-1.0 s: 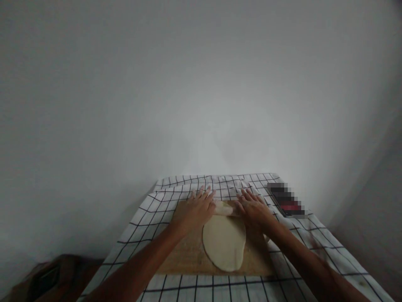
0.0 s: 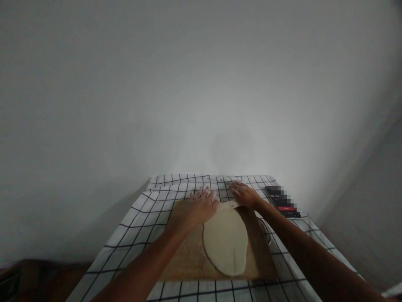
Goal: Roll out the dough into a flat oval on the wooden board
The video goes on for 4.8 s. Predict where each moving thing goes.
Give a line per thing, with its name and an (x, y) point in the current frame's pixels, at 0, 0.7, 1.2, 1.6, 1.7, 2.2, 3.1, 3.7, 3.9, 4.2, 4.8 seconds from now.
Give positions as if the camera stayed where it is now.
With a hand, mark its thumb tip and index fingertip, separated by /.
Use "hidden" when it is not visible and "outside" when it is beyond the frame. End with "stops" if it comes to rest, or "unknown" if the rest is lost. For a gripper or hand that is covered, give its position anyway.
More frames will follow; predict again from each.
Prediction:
wooden rolling pin: (224, 206) (236, 240) (227, 209) (233, 244) (237, 258) (237, 235) (240, 257) (235, 224) (241, 242) (243, 248) (228, 213)
left hand: (215, 202)/(216, 195) (218, 256)/(234, 235) (217, 205)/(218, 194) unknown
right hand: (233, 190)/(230, 190) (258, 261)/(251, 237) (234, 192)/(231, 192) (267, 262)/(256, 250) (271, 281)/(260, 270) (259, 220)/(252, 215) (265, 279)/(259, 244) (246, 208)/(241, 205) (264, 244)/(253, 230) (265, 257)/(256, 231) (238, 193)/(237, 194)

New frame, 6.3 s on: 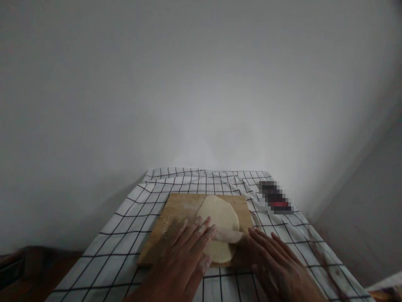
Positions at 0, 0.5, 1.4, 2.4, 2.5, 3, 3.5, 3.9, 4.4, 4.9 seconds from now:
wooden rolling pin: (225, 235) (224, 200) (215, 251) (218, 249) (216, 256) (218, 210) (218, 250) (217, 213) (212, 196) (215, 203)
left hand: (206, 254)/(217, 228) (211, 191)/(212, 184) (193, 256)/(203, 231) (196, 263)/(208, 236) (191, 278)/(204, 247) (203, 199)/(206, 192) (196, 277)/(205, 245) (205, 210)/(208, 196) (204, 177)/(202, 183) unknown
right hand: (255, 263)/(245, 235) (234, 185)/(233, 186) (242, 254)/(234, 242) (253, 269)/(242, 245) (254, 283)/(244, 255) (232, 190)/(229, 191) (251, 273)/(243, 245) (235, 198)/(233, 194) (224, 183)/(224, 184) (230, 194)/(225, 194)

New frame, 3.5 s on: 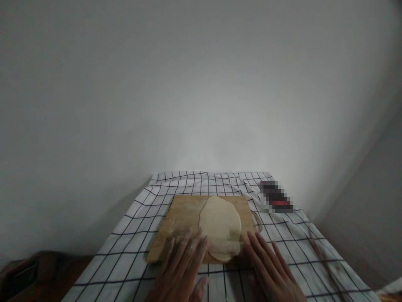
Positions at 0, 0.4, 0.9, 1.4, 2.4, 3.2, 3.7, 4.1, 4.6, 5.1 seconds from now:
wooden rolling pin: (221, 246) (220, 212) (215, 197) (217, 203) (218, 207) (216, 202) (213, 198) stops
left hand: (201, 271)/(208, 241) (208, 209)/(210, 196) (206, 179)/(204, 184) unknown
right hand: (253, 267)/(244, 240) (236, 197)/(234, 193) (226, 183)/(226, 184) (231, 194)/(227, 194) (236, 202)/(237, 206) (236, 203)/(234, 199) (238, 192)/(236, 193) (237, 191)/(239, 195) (236, 193)/(239, 196) (235, 194)/(238, 196)

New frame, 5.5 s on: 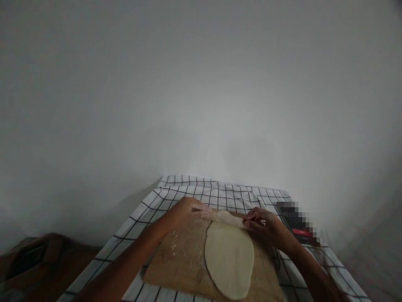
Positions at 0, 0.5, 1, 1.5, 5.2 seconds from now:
wooden rolling pin: (225, 218) (223, 223) (226, 219) (225, 227) (223, 228)
right hand: (246, 221)/(245, 223) (243, 224)/(242, 227) (244, 227)/(239, 223) (242, 226)/(239, 228) (247, 215)/(241, 221)

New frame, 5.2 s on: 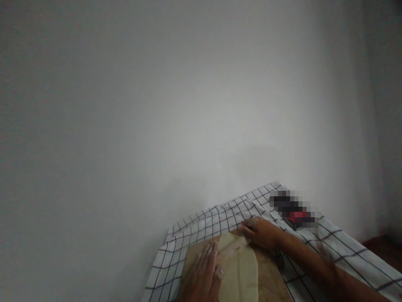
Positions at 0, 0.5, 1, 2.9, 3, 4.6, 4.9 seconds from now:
wooden rolling pin: (229, 250) (231, 247) (234, 244) (242, 230) (241, 230) (241, 244) (250, 257)

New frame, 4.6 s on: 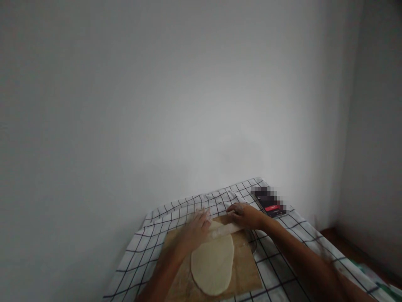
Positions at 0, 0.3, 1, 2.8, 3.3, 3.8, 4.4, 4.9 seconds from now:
wooden rolling pin: (219, 232) (226, 243) (225, 240) (215, 240) (215, 252) (216, 241) (214, 245) (213, 243)
right hand: (230, 215)/(226, 214) (229, 220)/(226, 218) (230, 217)/(228, 219) (229, 226)/(227, 226) (234, 247)/(230, 228) (229, 224)/(227, 224) (227, 225)/(227, 219) (230, 226)/(227, 224)

